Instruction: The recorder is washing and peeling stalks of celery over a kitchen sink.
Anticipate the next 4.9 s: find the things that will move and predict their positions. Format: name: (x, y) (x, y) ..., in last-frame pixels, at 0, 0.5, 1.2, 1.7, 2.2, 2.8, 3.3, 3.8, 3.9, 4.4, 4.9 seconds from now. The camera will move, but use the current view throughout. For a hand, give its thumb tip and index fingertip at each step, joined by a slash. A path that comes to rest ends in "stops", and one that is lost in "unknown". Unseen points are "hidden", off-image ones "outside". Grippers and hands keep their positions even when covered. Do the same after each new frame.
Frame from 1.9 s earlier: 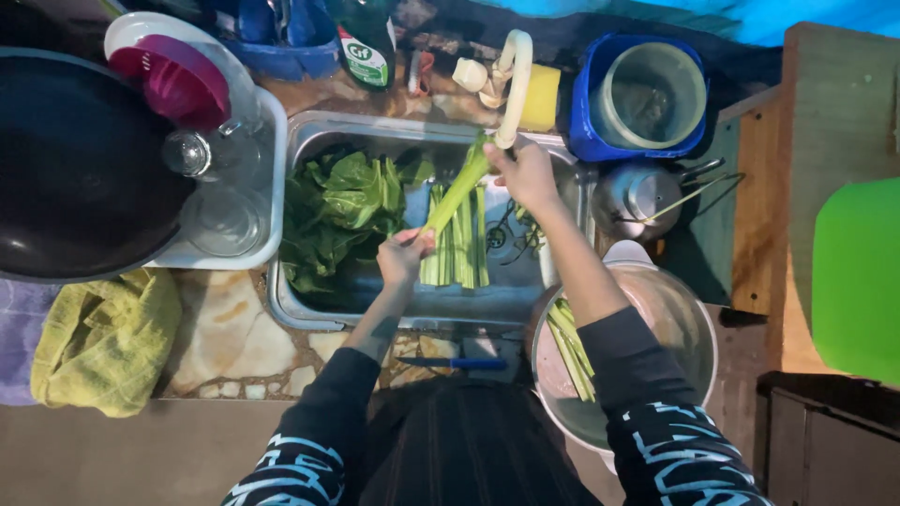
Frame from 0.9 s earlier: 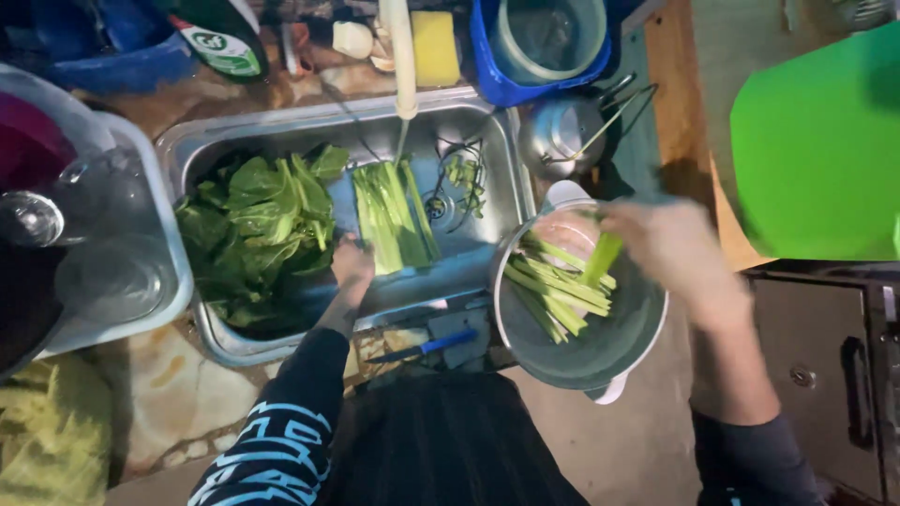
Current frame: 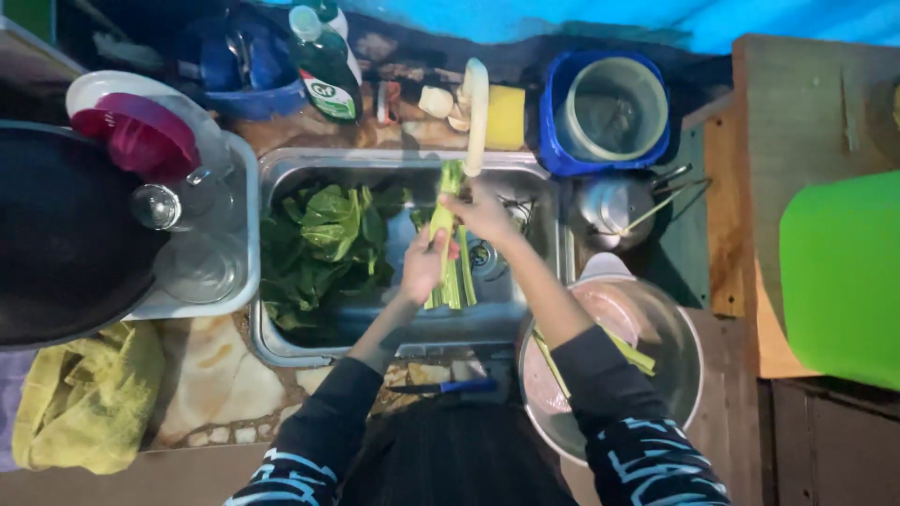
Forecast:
wide pale celery stalk: (444, 211) (447, 222) (446, 219) (451, 202) (447, 212) (443, 212) (451, 202) (441, 206) (442, 208) (463, 194) (633, 222)
left hand: (442, 233)/(449, 238) (454, 241)/(461, 241) (453, 206)/(461, 209) (468, 169)/(458, 158) (463, 191)/(451, 177) (462, 181)/(465, 190) (451, 209)/(459, 213) (428, 240)/(432, 248) (424, 240)/(428, 249) (435, 235)/(437, 242) (427, 276)/(429, 274)
right hand: (443, 201)/(450, 189) (446, 178)/(448, 187) (459, 161)/(452, 166) (479, 163)/(468, 162) (460, 172)/(465, 167) (454, 175)/(452, 165) (479, 153)/(480, 140) (479, 167)/(477, 148) (477, 172)/(478, 153) (486, 174)/(490, 162) (650, 211)/(650, 207)

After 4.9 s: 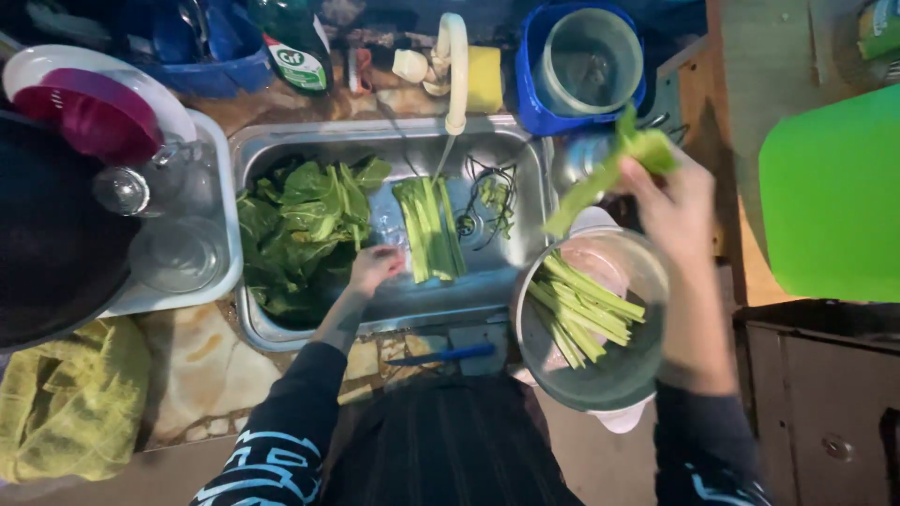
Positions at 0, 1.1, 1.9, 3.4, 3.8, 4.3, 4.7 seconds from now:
wide pale celery stalk: (602, 179) (604, 307) stops
celery stalk with flared leafy top: hidden (377, 203) (405, 195) stops
left hand: (400, 253)/(401, 250) (399, 239)/(389, 235) (403, 220)/(406, 205) (412, 191)/(412, 179) (419, 185)/(423, 178) (387, 172)/(391, 170) (394, 180)/(395, 174)
right hand: (617, 163)/(618, 160) (462, 202)/(464, 190) (413, 149)/(414, 155) (400, 157)/(412, 151) (406, 152)/(404, 136) (428, 156)/(431, 147) (445, 142)/(436, 141)

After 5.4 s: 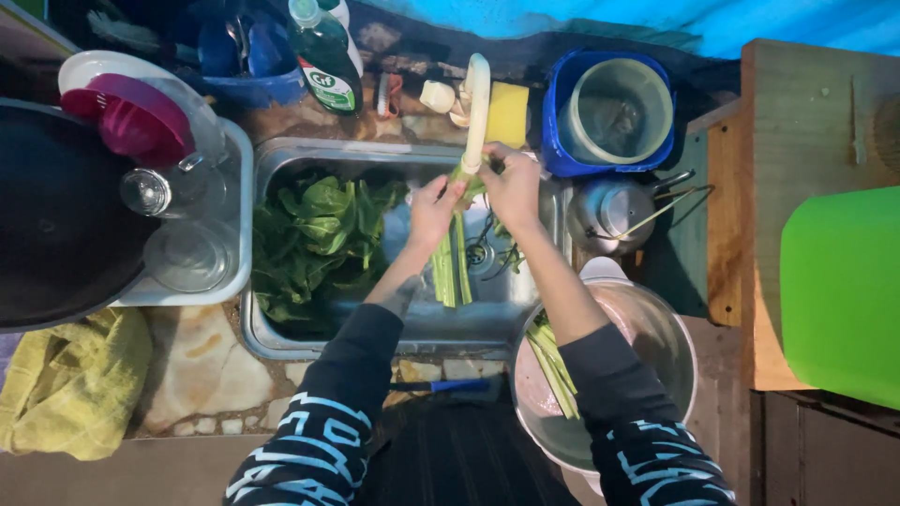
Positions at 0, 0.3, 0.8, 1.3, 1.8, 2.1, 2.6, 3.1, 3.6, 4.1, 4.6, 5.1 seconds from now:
celery stalk with flared leafy top: (453, 204) (457, 195) (466, 191) (642, 254) (611, 366) (594, 358) hidden hidden hidden hidden hidden hidden
green celery stalk with dark leaf: hidden hidden hidden hidden (457, 245) (449, 245) (451, 231) (449, 227) (451, 224) (443, 216) stops
left hand: (460, 184)/(464, 189) (444, 212)/(451, 216) (435, 225)/(438, 221) (444, 274)/(441, 275) (468, 286)/(436, 264) (457, 283)/(439, 268) (454, 280)/(443, 267) (449, 266)/(428, 251) (452, 242)/(458, 244) (443, 234)/(453, 236) stops
right hand: (474, 164)/(475, 152) (485, 151)/(494, 139) (498, 159)/(510, 148) (666, 253)/(684, 244) (653, 407)/(664, 396) (641, 403)/(653, 390) (475, 229)/(493, 208) (460, 163)/(464, 166) (435, 188)/(455, 177) (440, 195)/(453, 184) (449, 191)/(454, 175) (462, 175)/(460, 180)

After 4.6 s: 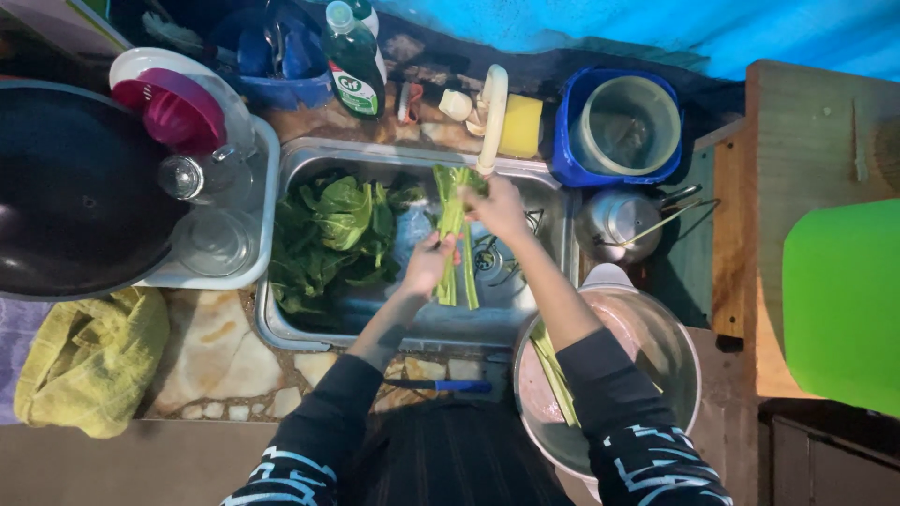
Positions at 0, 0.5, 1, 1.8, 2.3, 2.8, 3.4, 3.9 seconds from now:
green celery stalk with dark leaf: (453, 216) (452, 215) (459, 200) (479, 177) (465, 193) (572, 226) (593, 363) (586, 378)
left hand: (453, 236)/(461, 238) (448, 238)/(456, 240) (465, 199)/(469, 201) (445, 215)/(450, 217) (425, 229)/(426, 227) (427, 275)/(437, 262) (422, 313)/(411, 280) (377, 320)/(379, 306)
right hand: (460, 193)/(466, 177) (474, 179)/(472, 184) (473, 175)/(481, 163) (520, 136)/(526, 135) (491, 169)/(506, 152) (595, 209)/(614, 189) (603, 341)/(615, 324) (576, 312)/(580, 298)

